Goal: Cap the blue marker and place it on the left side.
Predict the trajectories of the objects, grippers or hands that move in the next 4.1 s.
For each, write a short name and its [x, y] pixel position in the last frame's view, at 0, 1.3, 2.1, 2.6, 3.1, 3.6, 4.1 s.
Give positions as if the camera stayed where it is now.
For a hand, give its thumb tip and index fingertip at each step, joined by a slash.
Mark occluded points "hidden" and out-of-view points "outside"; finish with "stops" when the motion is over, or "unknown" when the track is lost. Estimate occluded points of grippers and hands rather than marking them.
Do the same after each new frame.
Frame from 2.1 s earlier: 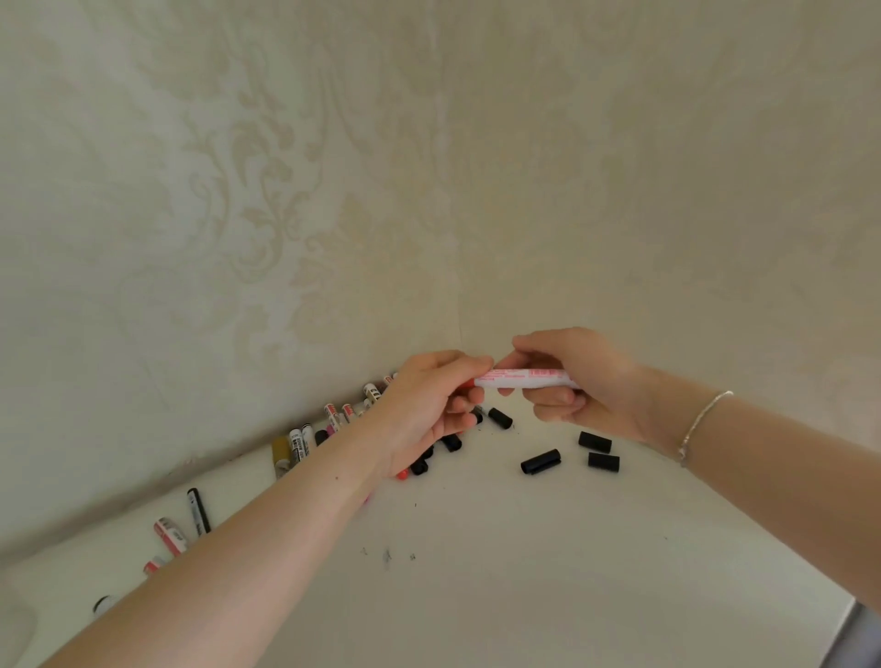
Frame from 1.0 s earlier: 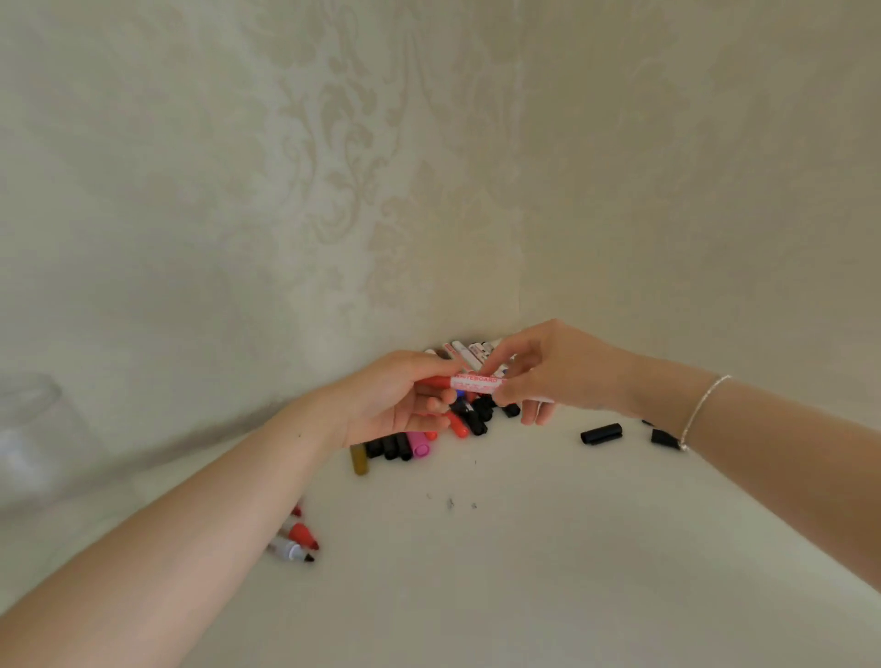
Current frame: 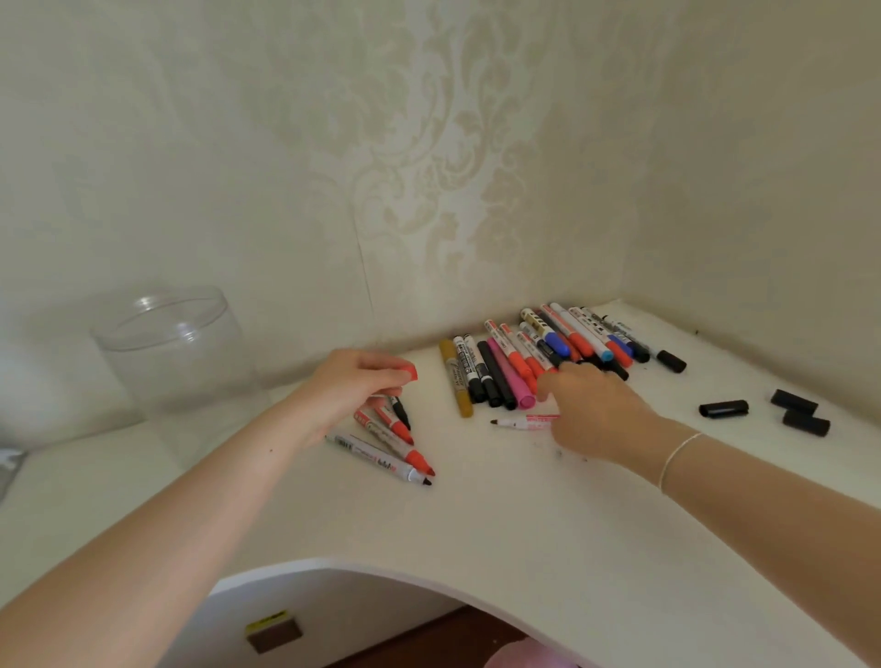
red marker cap: [409, 372] [334, 381] [362, 374] [412, 345] [454, 318] [494, 292] [531, 267]
slim white and red marker: [390, 417] [376, 342] [410, 333] [462, 313] [469, 315] [494, 310] [551, 275]
left hand: [409, 374]/[416, 368] [339, 381]/[340, 377] [370, 378]/[379, 364] [428, 333]/[444, 344] [442, 305]/[436, 339] [465, 294]/[458, 321] [525, 225]/[520, 244]
right hand: [553, 409]/[535, 390] [373, 340]/[380, 352] [405, 337]/[411, 337] [451, 319]/[461, 316] [479, 284]/[500, 316] [525, 296]/[520, 298] [557, 269]/[552, 255]

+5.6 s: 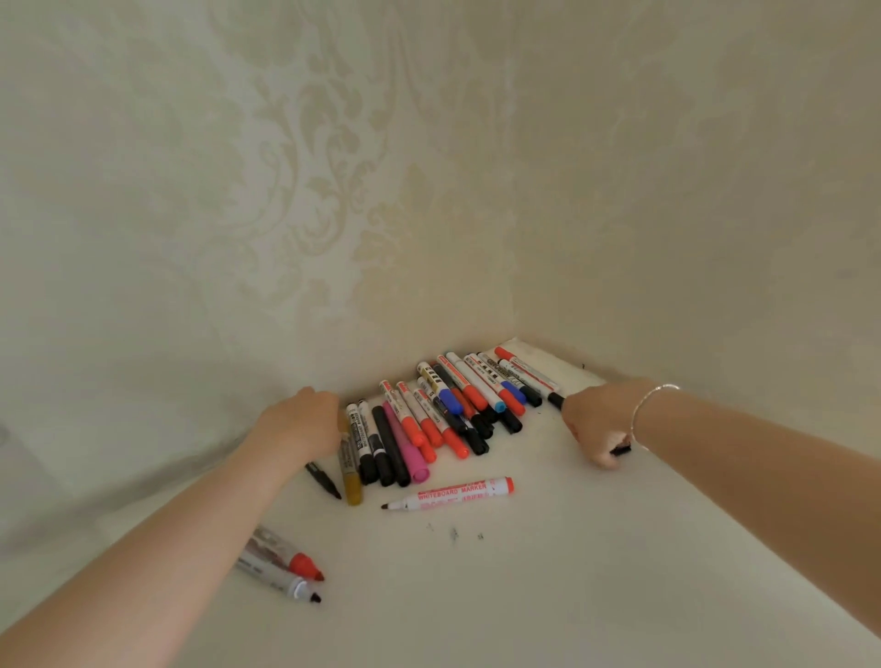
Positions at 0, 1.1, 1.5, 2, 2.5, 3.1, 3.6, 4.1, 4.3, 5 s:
thin black marker: [317, 474] [428, 353] [438, 353] [442, 366] [456, 364] [486, 347] [538, 331] [541, 369] stops
long black cap with clip: [617, 449] [496, 320] [474, 337] [463, 356] [482, 352] [503, 338] [536, 363] [563, 384] stops
short black marker cap: [662, 431] [662, 431] [662, 431] [662, 431] [662, 431] [662, 431] [662, 431] [662, 431] [662, 431] [622, 396]
left hand: [317, 425]/[330, 423] [430, 351]/[446, 366] [436, 353]/[450, 360] [452, 360]/[463, 361] [472, 358]/[480, 365] [501, 341]/[509, 334] [497, 323]/[490, 298] [526, 348]/[537, 337] [546, 357]/[556, 350] [516, 402]/[520, 411]
right hand: [616, 458]/[597, 437] [482, 304]/[476, 291] [478, 336]/[464, 330] [464, 351]/[465, 341] [476, 314]/[471, 346] [502, 304]/[522, 329] [559, 347]/[560, 344] [568, 353]/[550, 357] [606, 351]/[586, 359] [624, 401]/[609, 388]

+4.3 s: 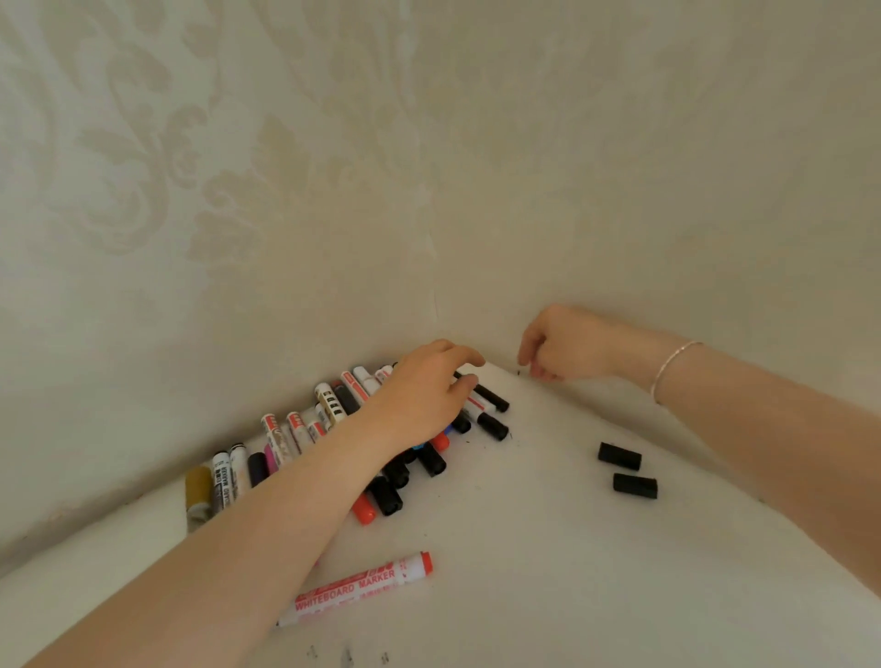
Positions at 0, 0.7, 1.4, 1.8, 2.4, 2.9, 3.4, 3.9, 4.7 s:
white whiteboard marker with red lettering: [355, 590] [355, 590] [332, 405] [325, 381] [337, 376] [343, 367] [393, 358] [341, 473] [340, 556]
short black marker cap: [619, 456] [564, 416] [435, 369] [403, 404] [403, 402] [402, 398] [438, 346] hidden hidden
left hand: [472, 371]/[484, 358] [432, 444]/[439, 455] [308, 393]/[301, 368] [288, 379]/[276, 364] [298, 376]/[285, 358] [368, 370]/[306, 342] [370, 366]/[384, 389] [344, 510]/[350, 526] [234, 646]/[206, 629]
right hand: [542, 358]/[519, 368] [567, 423]/[549, 408] [435, 368]/[425, 356] [400, 421]/[398, 399] [400, 421]/[401, 393] [382, 404]/[364, 400] [417, 320]/[416, 352] [380, 394]/[396, 408] [233, 491]/[235, 485]

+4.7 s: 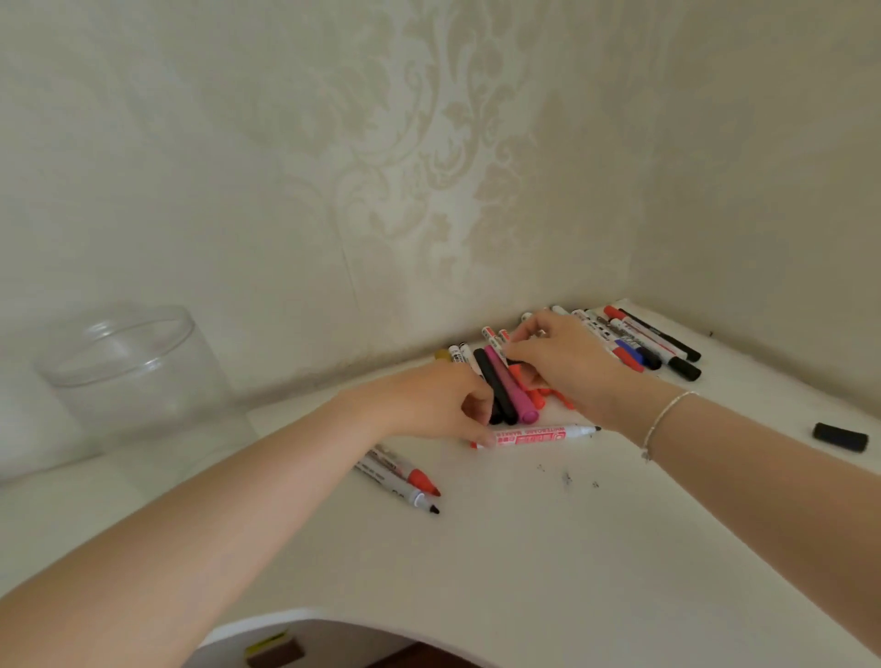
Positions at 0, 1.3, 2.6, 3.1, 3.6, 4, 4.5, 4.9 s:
short black marker cap: hidden [495, 343] [508, 293] [574, 340] [703, 406] stops
short black marker cap: [840, 438] [840, 438] [840, 438] [840, 438] [840, 438] [840, 438] [801, 371] [768, 313]
grey-white marker with black tip: [390, 481] [434, 371] [478, 321] [542, 351] [631, 345] [649, 357] [665, 353] [682, 342]
left hand: [499, 441]/[479, 429] [436, 380]/[436, 370] [497, 309]/[512, 312] [572, 343]/[581, 336] [655, 335]/[642, 348] [667, 352]/[665, 354] [685, 349]/[680, 355] [698, 339]/[702, 359]
right hand: [505, 350]/[511, 345] [504, 342]/[500, 325] [501, 293]/[504, 289] [578, 319]/[577, 330] [692, 395]/[702, 389] [700, 409]/[689, 384] [817, 420]/[795, 400] [753, 320]/[750, 293]

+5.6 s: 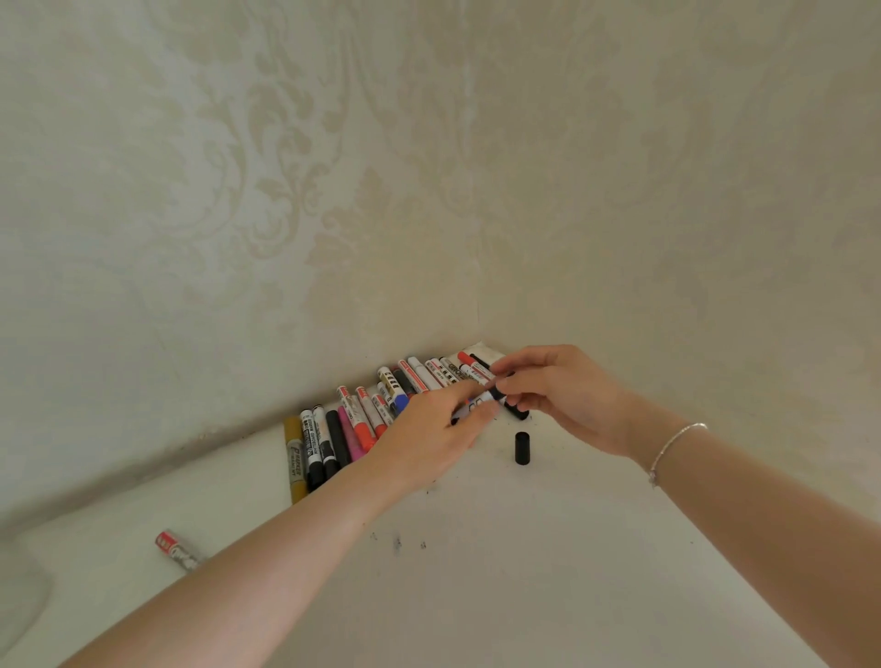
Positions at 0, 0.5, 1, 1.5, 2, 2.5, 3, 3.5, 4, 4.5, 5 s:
short black marker cap: [522, 448] [522, 448] [522, 448] [522, 448] [522, 448] [440, 432] [345, 414] [374, 397] [380, 394] [390, 381] [377, 395]
short black marker cap: [501, 390] [488, 360] [499, 368] [507, 375] [514, 381] stops
grey-white marker with black tip: [471, 405] [466, 376] [502, 334] [494, 358] [481, 363] stops
thick marker with red tip: [183, 554] [183, 554] [183, 554] [183, 554] [183, 554] [183, 554] [204, 541] [307, 432] [320, 428] [313, 410] [320, 420]
left hand: [498, 398]/[503, 405] [487, 364]/[492, 393] [457, 348]/[447, 325] [426, 375]/[435, 378] [387, 402]/[403, 408] [242, 489]/[279, 502] [262, 479]/[269, 491] [327, 417]/[337, 432] [343, 415]/[352, 431] [340, 400]/[343, 422] [355, 406]/[362, 421]
right hand: [500, 387]/[487, 379] [494, 338]/[494, 372] [530, 340]/[532, 338] [521, 371]/[514, 373] [550, 453]/[518, 435] [409, 418]/[390, 420] [351, 419]/[336, 411] [382, 398]/[369, 385] [386, 395]/[378, 380] [383, 395]/[373, 369] [374, 402]/[365, 390]

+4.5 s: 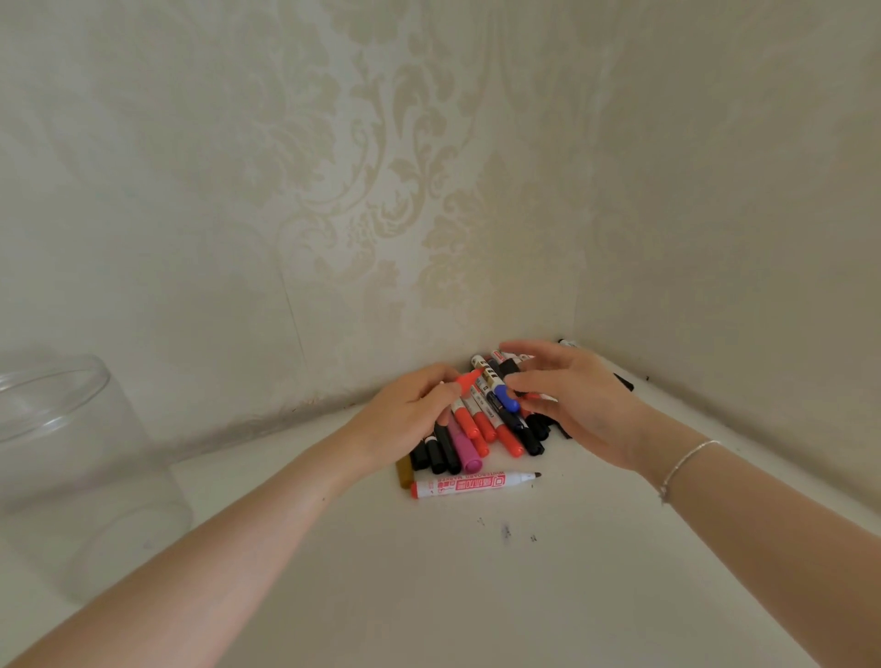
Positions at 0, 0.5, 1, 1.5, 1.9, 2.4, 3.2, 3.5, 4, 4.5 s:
short black marker cap: [509, 369] [495, 382] [498, 373] [503, 407] [499, 402] [489, 433] [515, 438] [505, 426] [507, 426] [534, 428]
thick marker with red tip: [457, 388] [462, 399] [466, 383] [463, 411] [463, 409] [446, 437] [474, 434] [464, 424] [447, 457] [462, 470]
left hand: [460, 382]/[465, 404] [475, 390]/[481, 406] [496, 379]/[508, 376] [498, 412]/[505, 405] [496, 409]/[497, 412] [475, 440]/[494, 425] [507, 440]/[518, 431] [493, 428]/[502, 431] [490, 426]/[502, 457] [491, 459]/[496, 476]
right hand: [504, 383]/[493, 356] [494, 389]/[483, 375] [497, 371]/[493, 370] [497, 403]/[495, 409] [507, 400]/[505, 399] [483, 423]/[483, 441] [510, 424]/[511, 448] [539, 426]/[527, 426] [508, 422]/[495, 420] [538, 439]/[525, 432]

